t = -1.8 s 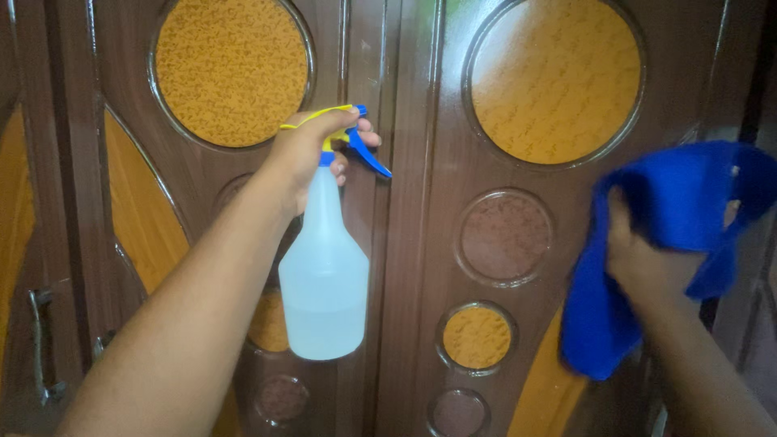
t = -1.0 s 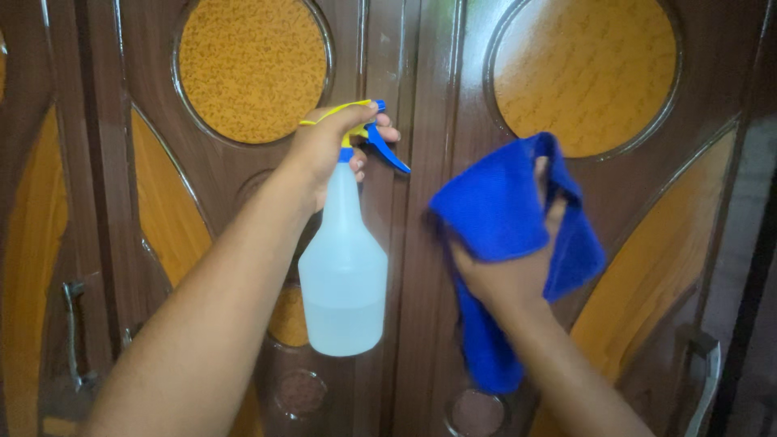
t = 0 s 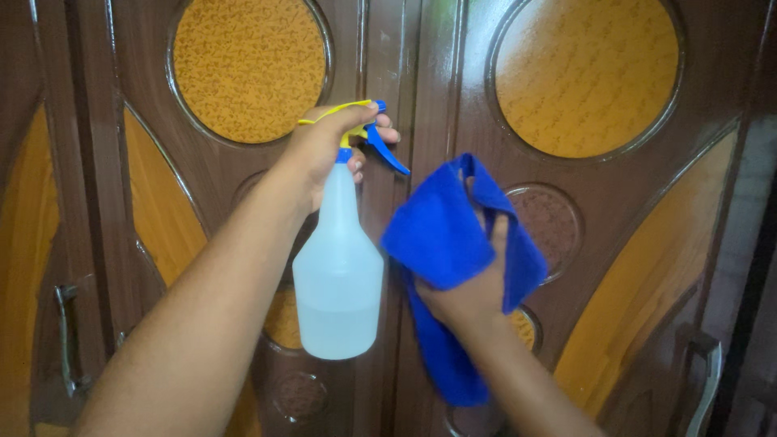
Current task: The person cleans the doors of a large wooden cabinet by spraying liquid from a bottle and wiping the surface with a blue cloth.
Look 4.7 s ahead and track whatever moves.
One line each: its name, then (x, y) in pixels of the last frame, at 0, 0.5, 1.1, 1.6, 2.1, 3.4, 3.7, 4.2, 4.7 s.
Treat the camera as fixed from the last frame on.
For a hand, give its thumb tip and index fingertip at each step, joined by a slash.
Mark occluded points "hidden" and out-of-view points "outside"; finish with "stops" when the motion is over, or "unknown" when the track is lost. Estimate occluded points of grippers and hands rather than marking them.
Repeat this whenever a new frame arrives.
blue cloth: (454, 249) (535, 255) (647, 273) (693, 282) (631, 293) (445, 278) (439, 245) (469, 227) (563, 252)
right hand: (408, 242)/(424, 199) (490, 247)/(506, 213) (604, 255)/(628, 229) (656, 257)/(670, 253) (563, 272)/(617, 246) (395, 273)/(422, 225) (391, 239)/(414, 193) (422, 224)/(444, 181) (508, 242)/(535, 206)

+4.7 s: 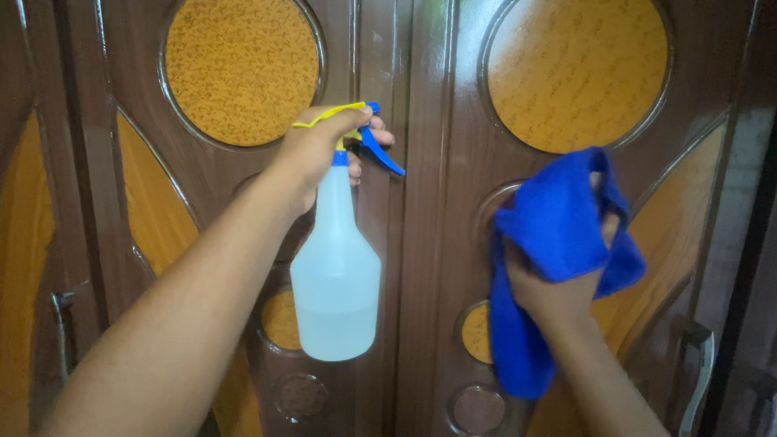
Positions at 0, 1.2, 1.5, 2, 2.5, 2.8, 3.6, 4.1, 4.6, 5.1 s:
translucent spray bottle with yellow and blue head: (336, 254) (329, 257) (334, 257) (337, 258) (335, 255) (337, 246) (347, 311) (305, 428) outside outside
blue cloth: (559, 240) (664, 294) (622, 313) (516, 304) (457, 305) (480, 308) (561, 331) (593, 353) (578, 367) (544, 370)
left hand: (366, 110)/(377, 123) (365, 118)/(375, 129) (370, 119)/(378, 134) (372, 121)/(379, 136) (368, 120)/(375, 129) (360, 111)/(373, 128) (367, 171)/(378, 182) (332, 281)/(337, 283) (263, 359)/(270, 353) (212, 436)/(219, 426)
right hand: (504, 231)/(532, 195) (609, 268)/(627, 253) (555, 280)/(584, 265) (454, 299)/(469, 268) (410, 326)/(421, 272) (437, 324)/(452, 275) (501, 324)/(533, 274) (527, 336)/(563, 288) (523, 344)/(565, 306) (498, 345)/(548, 317)

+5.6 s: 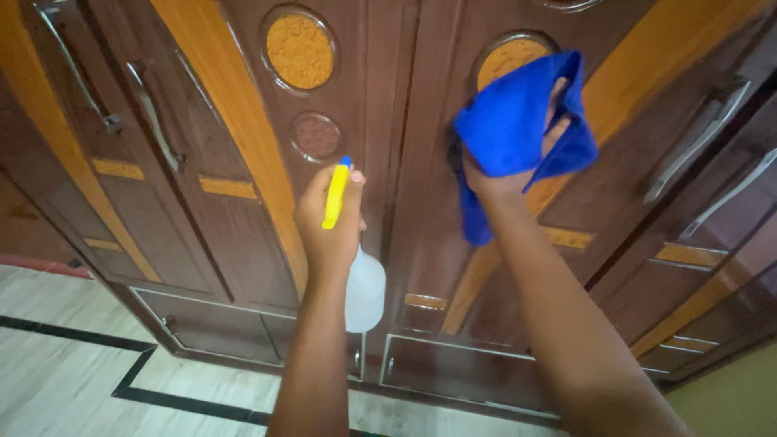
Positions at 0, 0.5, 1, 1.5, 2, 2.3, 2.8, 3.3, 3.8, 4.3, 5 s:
blue cloth: (520, 127) (489, 146) (544, 175) (600, 199) (589, 196) (548, 185) (465, 186) (455, 211) (520, 219) (572, 246) (580, 242)
left hand: (359, 176)/(352, 170) (357, 170)/(351, 166) (355, 177)/(349, 174) (355, 184)/(349, 180) (356, 184)/(350, 179) (360, 183)/(353, 178) (354, 182)/(346, 177) (348, 181)/(343, 180) (356, 180)/(350, 179) (371, 180)/(363, 175) (381, 188)/(377, 187)
right hand: (472, 119)/(519, 79) (446, 149)/(478, 103) (501, 165)/(549, 130) (561, 176)/(633, 174) (537, 176)/(602, 161) (508, 167)/(565, 149) (426, 190)/(453, 151) (436, 216)/(453, 178) (492, 212)/(526, 183) (550, 220)/(595, 207) (536, 212)/(578, 198)

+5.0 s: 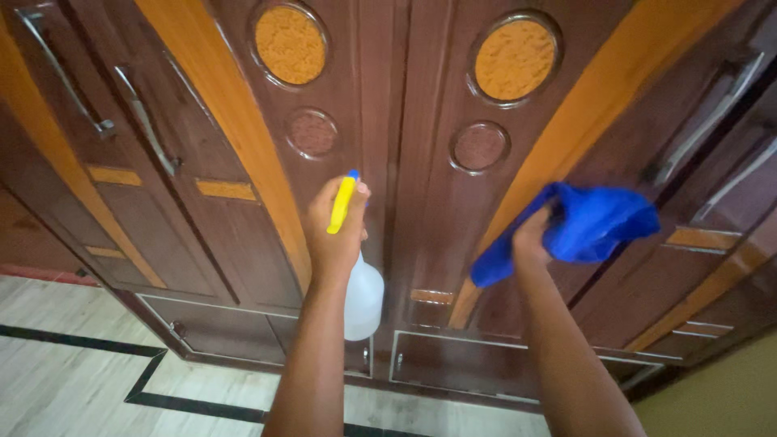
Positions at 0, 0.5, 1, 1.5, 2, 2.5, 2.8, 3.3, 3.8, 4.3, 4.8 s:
translucent spray bottle with yellow and blue head: (362, 277) (355, 276) (354, 272) (351, 271) (349, 271) (351, 273) (350, 280) (339, 334) (334, 405) (337, 424) outside
blue cloth: (573, 226) (513, 194) (423, 211) (432, 221) (503, 215) (553, 219) (546, 224) (531, 247) (549, 290) (560, 355) (590, 377)
left hand: (365, 186)/(361, 184) (359, 188)/(358, 183) (352, 189)/(351, 179) (346, 185)/(346, 177) (345, 188)/(345, 181) (349, 189)/(350, 183) (353, 197)/(354, 191) (340, 251)/(342, 245) (353, 316)/(356, 315) (375, 333)/(372, 337) (395, 355)/(395, 359)
right hand: (528, 197)/(570, 181) (474, 197)/(499, 164) (410, 225)/(407, 189) (417, 235)/(422, 198) (478, 219)/(500, 190) (525, 212)/(551, 189) (519, 224)/(536, 195) (510, 251)/(518, 224) (526, 285)/(525, 275) (604, 339)/(578, 312) (642, 374)/(618, 338)

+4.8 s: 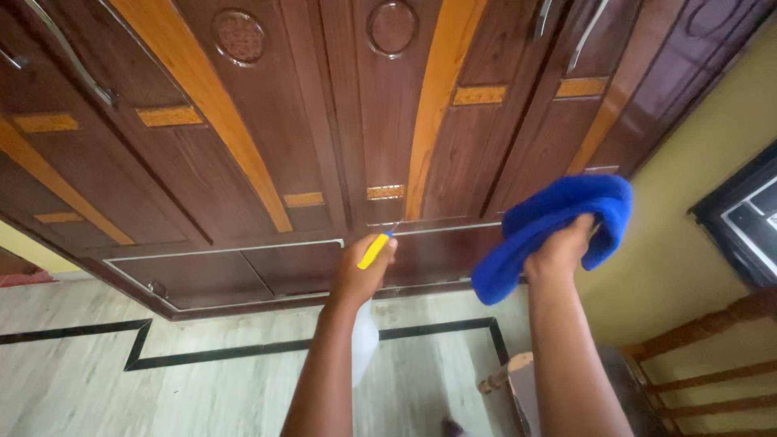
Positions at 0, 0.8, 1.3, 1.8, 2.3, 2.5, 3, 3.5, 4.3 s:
translucent spray bottle with yellow and blue head: (364, 325) (341, 332) (323, 344) (322, 345) (318, 343) (318, 341) (318, 351) (319, 346) (372, 280)
blue cloth: (554, 225) (552, 219) (536, 215) (523, 218) (517, 228) (514, 232) (512, 240) (511, 241) (521, 202)
left hand: (395, 240)/(392, 246) (374, 261)/(367, 271) (331, 262)/(329, 281) (319, 256)/(321, 274) (314, 259)/(315, 273) (314, 257)/(314, 274) (319, 260)/(316, 276) (324, 259)/(320, 271) (370, 208)/(366, 217)
right hand: (595, 211)/(573, 189) (586, 200)/(565, 180) (563, 196)/(540, 179) (550, 198)/(527, 183) (539, 207)/(523, 194) (536, 213)/(518, 202) (537, 221)/(516, 207) (533, 221)/(517, 207) (539, 182)/(525, 175)

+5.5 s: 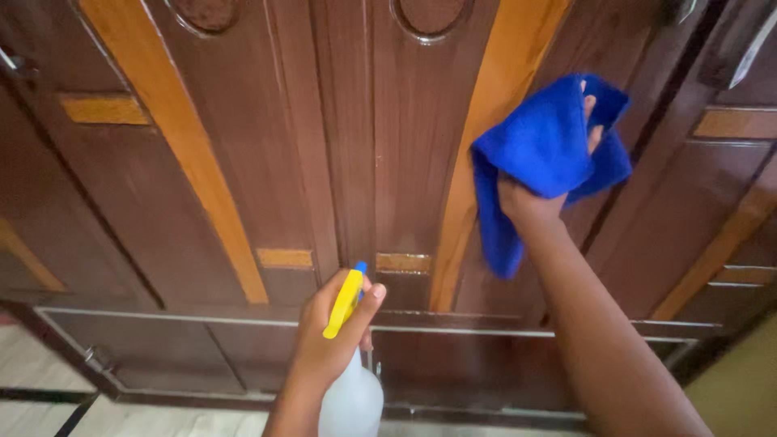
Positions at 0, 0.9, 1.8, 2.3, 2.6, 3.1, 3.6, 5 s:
translucent spray bottle with yellow and blue head: (352, 382) (416, 207) (388, 124) (389, 131) (389, 129) (390, 134) (388, 134) (392, 128)
blue cloth: (546, 152) (716, 48) (721, 64) outside outside outside outside outside
left hand: (380, 288)/(371, 298) (479, 47)/(466, 74) outside outside outside outside outside outside
right hand: (509, 143)/(552, 109) (641, 46)/outside (654, 55)/outside outside outside outside outside outside

